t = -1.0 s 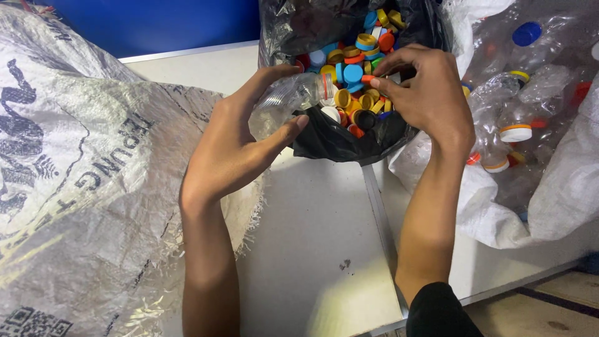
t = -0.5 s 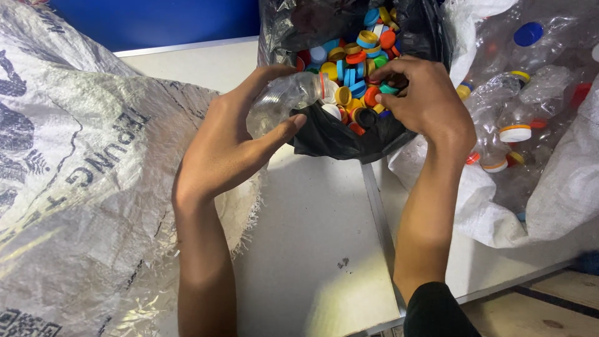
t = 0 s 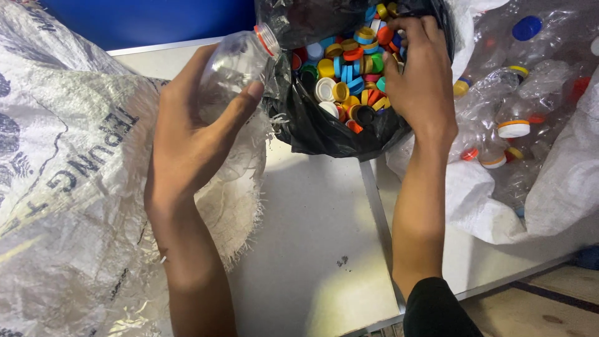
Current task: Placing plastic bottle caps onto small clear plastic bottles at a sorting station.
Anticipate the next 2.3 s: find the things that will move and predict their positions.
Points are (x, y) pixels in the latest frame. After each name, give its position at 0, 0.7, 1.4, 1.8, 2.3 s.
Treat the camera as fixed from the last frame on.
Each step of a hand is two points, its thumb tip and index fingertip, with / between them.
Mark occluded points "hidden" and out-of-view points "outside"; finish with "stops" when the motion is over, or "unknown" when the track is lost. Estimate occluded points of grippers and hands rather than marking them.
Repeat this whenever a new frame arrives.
small clear plastic bottle: (230, 75) (281, 97) (288, 100) (288, 104) (302, 102)
orange-red bottle cap: hidden (365, 63) (334, 79) (339, 79) (350, 86)
left hand: (262, 84)/(246, 47) (306, 120)/(293, 64) (310, 122)/(295, 76) (314, 124)/(303, 64) (315, 133)/(315, 55)
right hand: (385, 55)/(391, 26) (372, 62)/(376, 35) (335, 90)/(338, 68) (330, 79)/(349, 73) (366, 57)/(350, 87)

